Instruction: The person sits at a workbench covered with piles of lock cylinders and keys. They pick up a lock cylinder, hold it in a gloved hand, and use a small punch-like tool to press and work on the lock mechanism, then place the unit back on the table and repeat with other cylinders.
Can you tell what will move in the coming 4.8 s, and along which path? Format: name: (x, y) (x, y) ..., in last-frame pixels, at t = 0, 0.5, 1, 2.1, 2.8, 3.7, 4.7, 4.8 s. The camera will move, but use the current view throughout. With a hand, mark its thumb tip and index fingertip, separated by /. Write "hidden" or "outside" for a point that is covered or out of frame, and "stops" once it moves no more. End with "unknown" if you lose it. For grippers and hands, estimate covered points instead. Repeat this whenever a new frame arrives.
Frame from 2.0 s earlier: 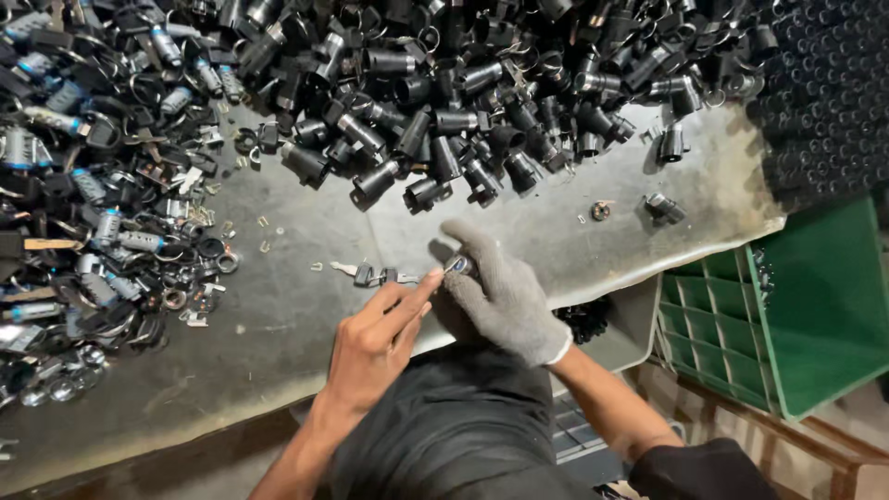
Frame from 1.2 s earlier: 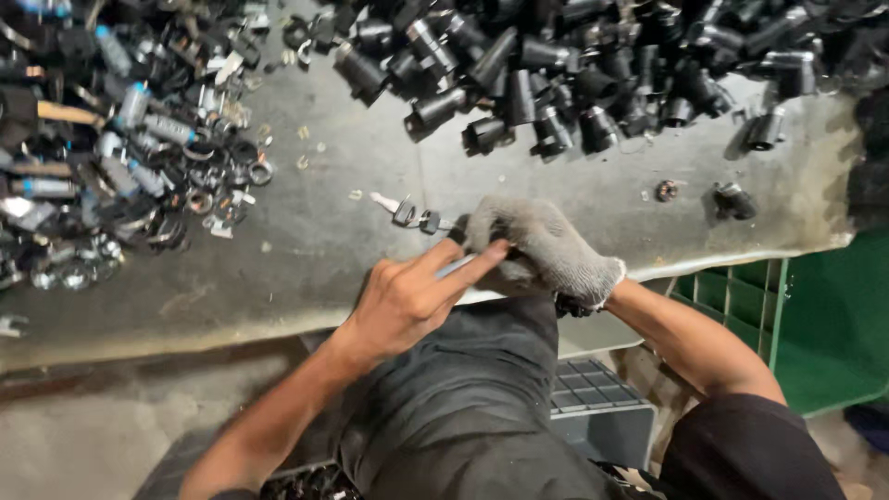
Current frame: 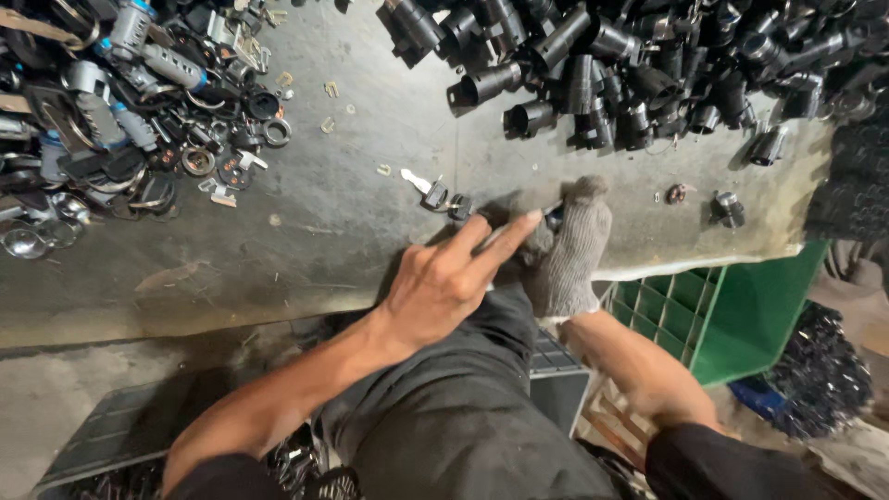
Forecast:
grey pen-like punch tool: (489, 240) (478, 256) (480, 260) (461, 251) (461, 254) (452, 250) (450, 262) (443, 257)
black lock cylinder: (554, 218) (554, 240) (538, 240) (521, 230) (536, 234) hidden (508, 241) (503, 237)
chrome ring cap: hidden (556, 235) (537, 236) hidden (536, 230) hidden (509, 236) (503, 232)
left hand: (485, 256)/(534, 211) (478, 286)/(525, 234) (459, 287)/(526, 237) (458, 263)/(508, 225) (461, 273)/(512, 233) (443, 268)/(497, 229) (447, 282)/(502, 246) (449, 278)/(497, 241)
right hand: (582, 191)/(555, 196) (577, 213)/(531, 207) (556, 214)/(542, 198) (551, 193)/(511, 213) (575, 212)/(526, 211) (533, 192)/(500, 211) (562, 210)/(501, 187) (561, 207)/(501, 183)

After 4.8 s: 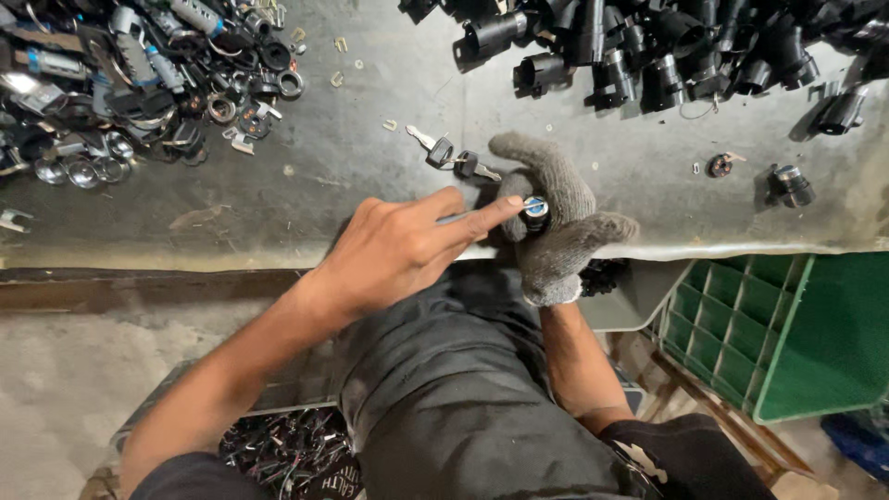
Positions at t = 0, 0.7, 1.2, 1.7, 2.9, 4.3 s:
grey pen-like punch tool: (461, 217) (452, 201) (457, 208) (451, 192) (437, 207) hidden
black lock cylinder: (535, 212) (514, 200) (518, 214) (532, 172) hidden hidden
chrome ring cap: (535, 207) (528, 193) (535, 213) (553, 174) hidden hidden
left hand: (468, 241)/(516, 199) (438, 215)/(512, 185) (464, 225)/(521, 205) (479, 211)/(506, 168) (475, 216)/(464, 187) (461, 209)/(440, 197)
right hand: (598, 179)/(535, 158) (585, 175)/(523, 142) (561, 161)/(518, 163) (532, 168)/(539, 146) (492, 189)/(480, 185) (483, 166)/(482, 198)

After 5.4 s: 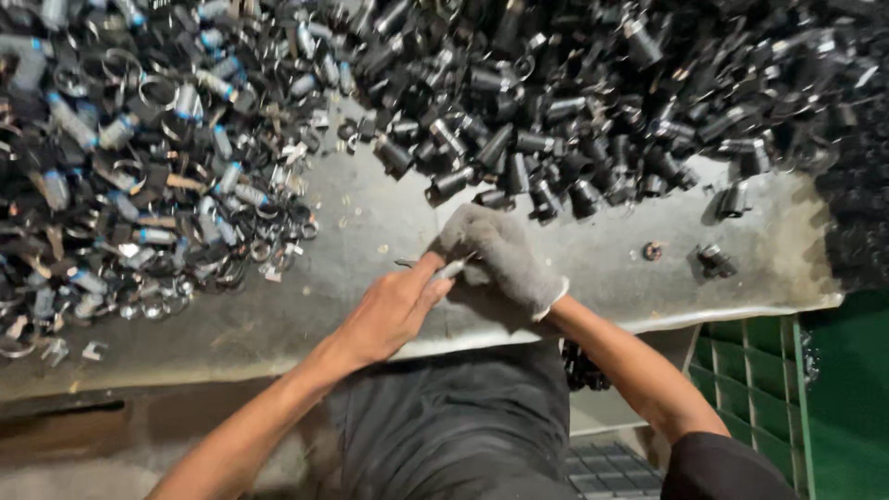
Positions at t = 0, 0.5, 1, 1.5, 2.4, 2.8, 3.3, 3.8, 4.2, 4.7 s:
grey pen-like punch tool: (444, 272) (449, 288) (455, 294) (441, 279) (381, 293) (373, 312) (427, 311) (443, 303) (433, 331) (365, 378)
black lock cylinder: hidden hidden hidden (467, 256) (481, 278) (480, 289) (475, 296) (489, 310) (501, 320) (498, 368)
pair of black-headed keys: (424, 261) (424, 261) (424, 261) (424, 261) (380, 277) (409, 308) (455, 300) (461, 315) (466, 326) hidden
chrome ring cap: hidden hidden hidden (440, 251) (391, 204) stops
left hand: (447, 287)/(438, 278) (452, 295)/(451, 295) (459, 304)/(453, 288) (444, 282)/(444, 266) (398, 296)/(383, 275) (415, 306)/(403, 290) (458, 303)/(444, 294) (461, 302)/(454, 291) (472, 337)/(457, 316) (333, 358)/(367, 339)
right hand: (469, 230)/(461, 254) (450, 244)/(450, 260) (448, 241)/(450, 262) (446, 256)/(446, 240) (477, 289)/(467, 255) (480, 299)/(473, 269) (475, 306)/(474, 278) (464, 305)/(461, 275) (490, 340)/(496, 297) (479, 383)/(476, 351)

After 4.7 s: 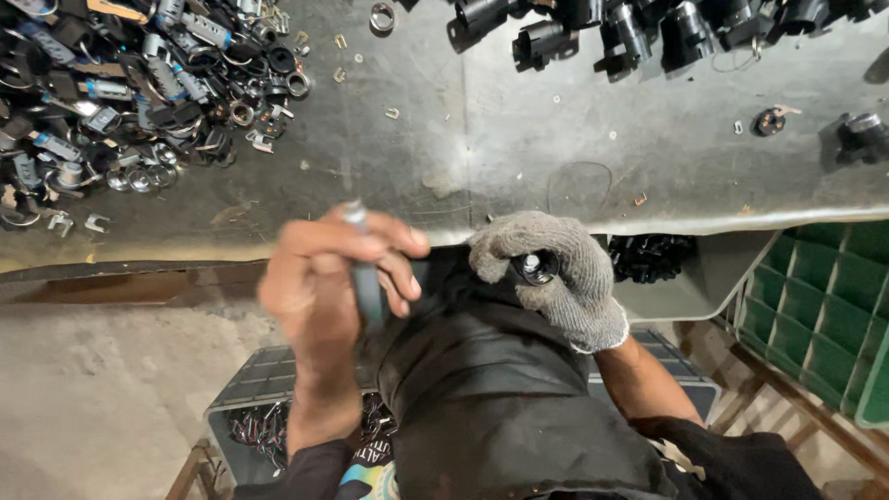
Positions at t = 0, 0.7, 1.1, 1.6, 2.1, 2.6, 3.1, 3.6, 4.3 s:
grey pen-like punch tool: (364, 271) (408, 348) (426, 348) (439, 326) (471, 289) (414, 327) (464, 340) (459, 376) (436, 396)
black lock cylinder: (535, 265) (530, 276) (523, 283) (528, 291) (546, 310) (559, 324) (562, 329) (557, 332) hidden
left hand: (323, 246)/(367, 224) (489, 342)/(462, 289) (503, 317)/(495, 297) (505, 297)/(491, 284) (510, 288)/(475, 287) (473, 326)/(480, 302) (510, 327)/(486, 321) (504, 349)/(490, 333) (489, 384)/(485, 346)
right hand: (509, 280)/(509, 243) (514, 278)/(502, 246) (523, 297)/(499, 260) (527, 300)/(506, 262) (496, 318)/(503, 300) (513, 313)/(506, 311) (515, 328)/(512, 321) (529, 326)/(524, 314) (506, 349)/(497, 346)

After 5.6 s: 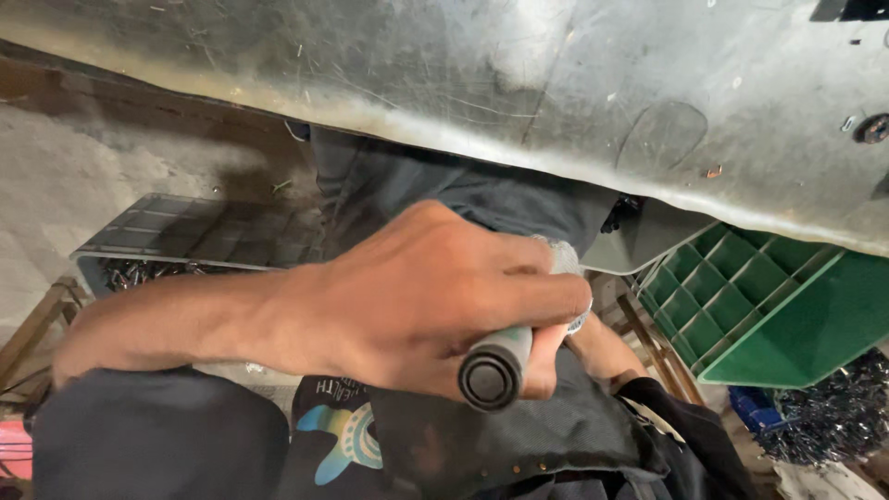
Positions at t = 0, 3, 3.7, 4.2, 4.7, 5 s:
grey pen-like punch tool: (503, 354) (320, 145) outside outside (524, 134) (476, 177)
black lock cylinder: outside outside outside (693, 42) (653, 164) (621, 166)
chrome ring cap: hidden hidden hidden hidden (656, 171) (617, 164)
left hand: (533, 362)/(535, 327) (326, 110)/(360, 94) (598, 55)/outside outside (555, 214)/(583, 141) (513, 305)/(506, 130)

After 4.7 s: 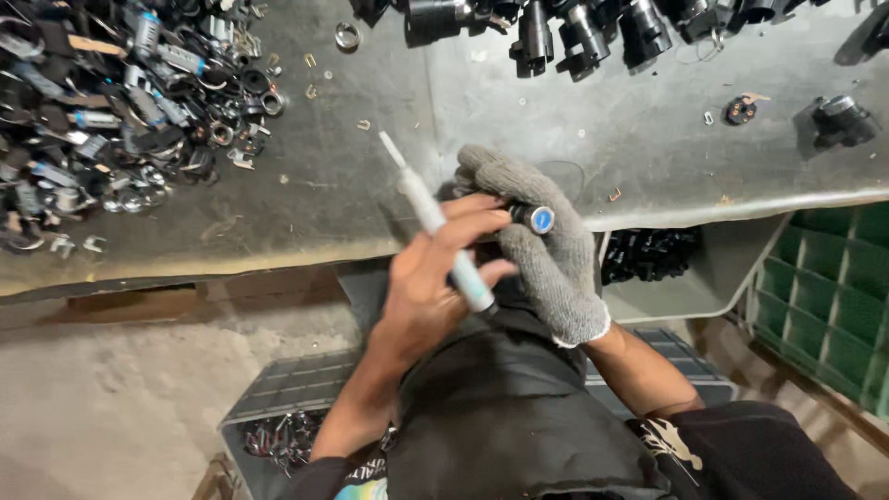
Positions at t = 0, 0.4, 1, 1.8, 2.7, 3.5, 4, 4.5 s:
grey pen-like punch tool: (439, 231) (387, 269) (489, 266) (480, 290) (472, 267) (494, 223) (453, 208) (356, 228)
black lock cylinder: (531, 217) (543, 223) (542, 236) hidden (541, 224) (540, 201) (540, 190) (474, 161)
chrome ring cap: (542, 219) (544, 220) (541, 233) hidden (541, 219) (533, 187) (529, 170) (331, 83)
left hand: (497, 276)/(474, 221) (447, 349)/(397, 235) (470, 305)/(482, 247) (474, 321)/(490, 260) (486, 276)/(504, 235) (487, 237)/(497, 195) (447, 224)/(444, 180) (369, 228)/(354, 193)
right hand: (502, 230)/(494, 164) (520, 232)/(516, 209) (548, 246)/(529, 212) (506, 249)/(501, 230) (508, 252)/(488, 234) (502, 211)/(513, 187) (529, 175)/(528, 154) (446, 210)/(443, 108)

